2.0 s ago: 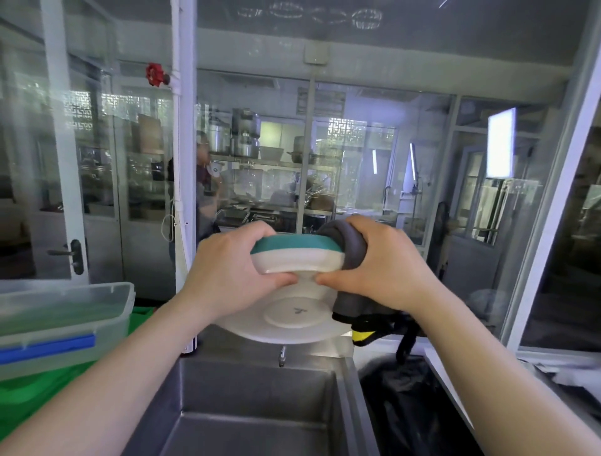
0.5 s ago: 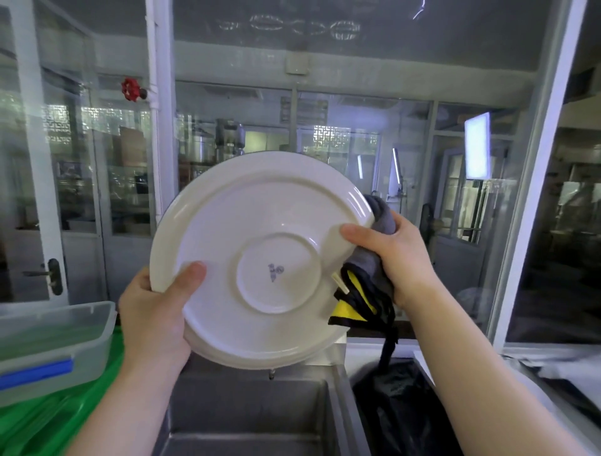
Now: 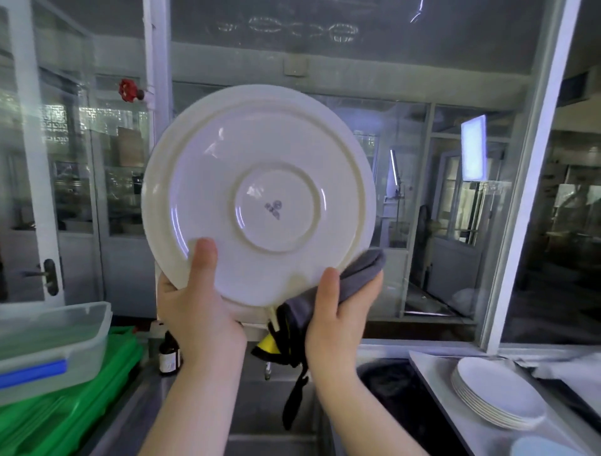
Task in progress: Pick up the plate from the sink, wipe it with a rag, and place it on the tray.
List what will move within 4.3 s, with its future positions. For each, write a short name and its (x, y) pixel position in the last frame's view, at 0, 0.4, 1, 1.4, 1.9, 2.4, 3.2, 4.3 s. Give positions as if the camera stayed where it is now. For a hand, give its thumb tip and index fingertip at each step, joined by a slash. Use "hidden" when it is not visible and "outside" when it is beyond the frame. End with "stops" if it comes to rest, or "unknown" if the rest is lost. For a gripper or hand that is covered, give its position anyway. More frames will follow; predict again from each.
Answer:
teal and orange plate: (261, 202) (251, 195) (268, 220) (266, 236) (262, 257) (262, 271) (253, 264) (265, 285)
gray and yellow rag: (305, 315) (311, 295) (332, 270) (325, 260) (312, 230) (283, 274) (300, 319) (339, 305)
left hand: (205, 238)/(189, 234) (203, 237)/(183, 244) (220, 255)/(201, 254) (225, 258)/(207, 268) (238, 274)/(214, 268) (247, 278)/(221, 275) (216, 277)/(197, 281) (220, 286)/(204, 281)
right hand: (330, 271)/(375, 249) (283, 304)/(321, 245) (313, 255)/(332, 200) (319, 231)/(327, 192) (307, 202)/(309, 180) (277, 251)/(280, 222) (299, 312)/(287, 278) (336, 260)/(357, 242)

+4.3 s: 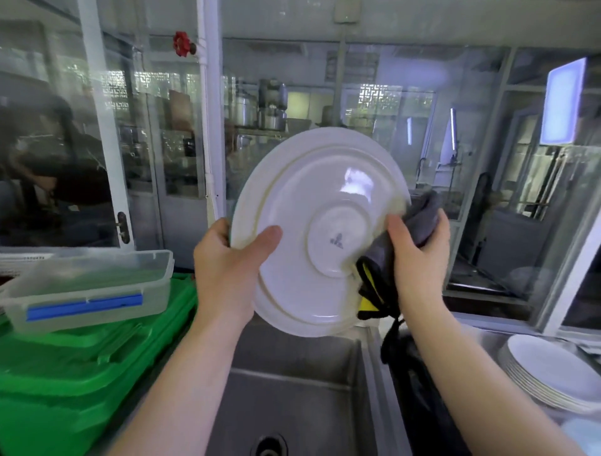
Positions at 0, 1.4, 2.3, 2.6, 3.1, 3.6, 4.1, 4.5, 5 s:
teal and orange plate: (321, 232) (314, 395) (302, 416) (318, 420) outside outside outside outside outside
gray and yellow rag: (390, 263) outside outside stops
left hand: (278, 230)/(263, 224) (289, 392)/(280, 390) (289, 419)/(272, 418) (305, 424)/(273, 424) outside outside (547, 451)/(552, 430) outside/(577, 439) outside
right hand: (393, 215)/(416, 198) (414, 433)/(425, 421) outside/(373, 454) (381, 415)/(362, 431) (490, 437)/(445, 444) outside outside outside outside

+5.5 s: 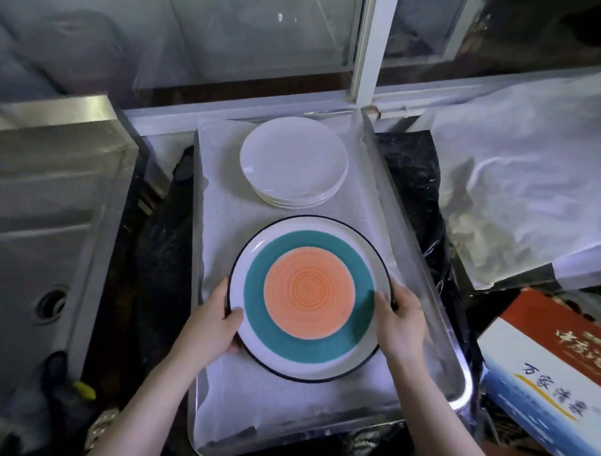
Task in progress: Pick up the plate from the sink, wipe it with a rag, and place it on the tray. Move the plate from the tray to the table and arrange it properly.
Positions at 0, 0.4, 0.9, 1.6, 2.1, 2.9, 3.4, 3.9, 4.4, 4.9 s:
teal and orange plate: (309, 296) (309, 297) (310, 302) (299, 308) (267, 403) hidden hidden hidden hidden hidden
left hand: (240, 307)/(249, 275) (243, 308)/(251, 276) (246, 311)/(250, 274) (222, 315)/(209, 255) (191, 347)/(201, 281) unknown
right hand: (380, 293)/(380, 296) (378, 294)/(382, 308) (380, 293)/(378, 302) (385, 306)/(395, 262) (402, 434)/(443, 383) unknown

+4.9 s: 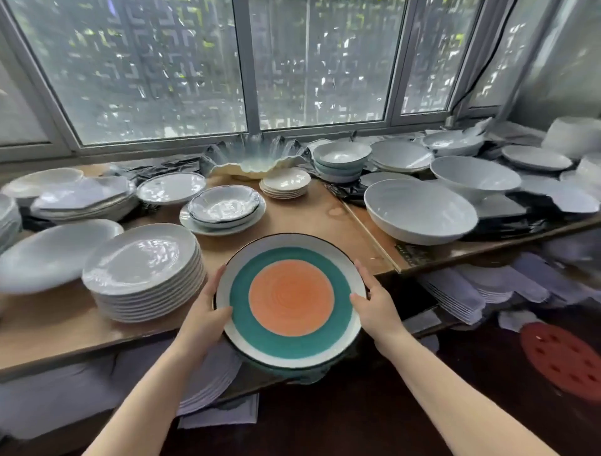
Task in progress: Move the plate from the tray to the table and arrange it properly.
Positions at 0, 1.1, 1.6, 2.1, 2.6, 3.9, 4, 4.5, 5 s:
teal and orange plate: (291, 300) (317, 195) (316, 192) (315, 185) hidden hidden hidden hidden hidden
left hand: (237, 306)/(227, 263) (290, 214)/(282, 197) (288, 211)/(287, 193) (228, 198)/(224, 182) outside unknown
right hand: (352, 294)/(354, 260) (344, 211)/(347, 201) (338, 206)/(344, 193) (270, 182)/(263, 175) outside unknown

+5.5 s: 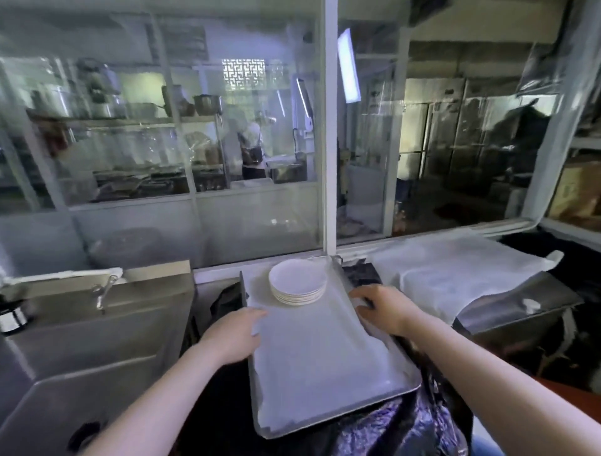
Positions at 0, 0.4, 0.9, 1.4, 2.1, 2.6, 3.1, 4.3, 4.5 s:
stack of small white plates: (298, 279) (298, 279) (298, 280) (297, 282) (299, 277) (290, 269) (247, 275) hidden hidden
left hand: (258, 330)/(268, 305) (279, 286)/(267, 271) (279, 277)/(275, 269) (274, 283)/(273, 278) (274, 283)/(273, 276) (264, 276)/(253, 268) (217, 285)/(216, 272) unknown
right hand: (358, 307)/(349, 294) (335, 271)/(330, 269) (318, 277)/(323, 280) (316, 274)/(316, 270) (319, 272)/(316, 269) (309, 263)/(302, 246) (266, 264)/(257, 254) unknown

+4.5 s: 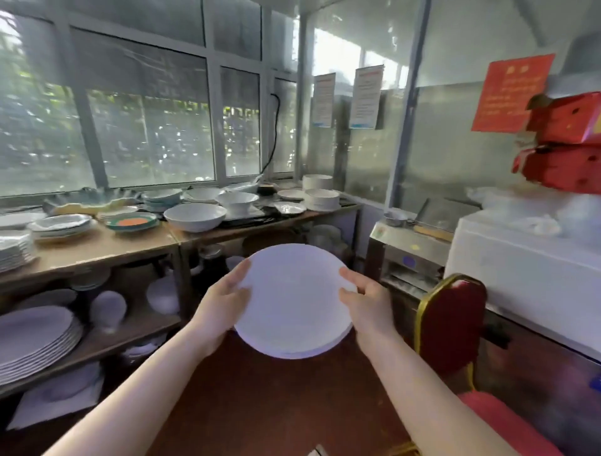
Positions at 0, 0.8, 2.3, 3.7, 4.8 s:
stack of small white plates: (293, 301) (128, 228) (84, 229) (40, 199) hidden
left hand: (252, 290)/(251, 259) (103, 240)/(105, 224) (65, 244)/(66, 246) outside outside
right hand: (341, 294)/(337, 268) (159, 229)/(156, 221) (111, 245)/(105, 240) outside outside

